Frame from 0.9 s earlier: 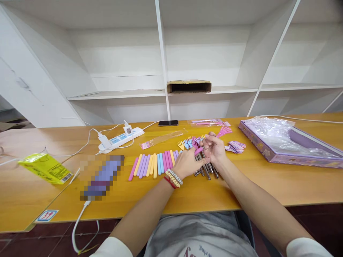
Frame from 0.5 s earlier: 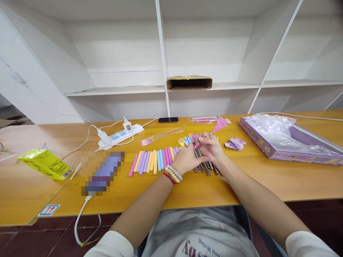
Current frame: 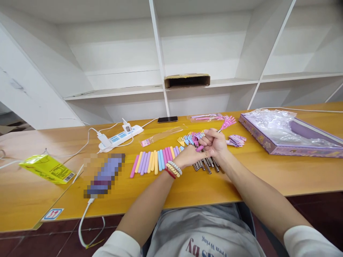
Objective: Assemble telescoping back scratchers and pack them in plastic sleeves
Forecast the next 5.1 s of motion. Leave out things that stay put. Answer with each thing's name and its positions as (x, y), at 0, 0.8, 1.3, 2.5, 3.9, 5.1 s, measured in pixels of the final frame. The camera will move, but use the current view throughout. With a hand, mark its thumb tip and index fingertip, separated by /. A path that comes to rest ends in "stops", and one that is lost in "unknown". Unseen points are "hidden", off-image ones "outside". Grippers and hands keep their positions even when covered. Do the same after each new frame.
pink-claw metal back scratcher: (218, 133) (243, 126) (227, 128) (220, 136) (214, 137) (203, 151)
pink handle grip: (199, 148) (190, 152) (169, 139) (176, 157) (177, 157) (179, 154)
left hand: (212, 154)/(194, 157) (202, 153)/(187, 160) (171, 133)/(175, 135) (182, 135)/(178, 147) (176, 135)/(177, 142) (211, 174)/(206, 158)
right hand: (205, 132)/(216, 139) (255, 119)/(249, 128) (232, 124)/(231, 131) (207, 132)/(213, 139) (208, 134)/(209, 132) (197, 142)/(199, 142)

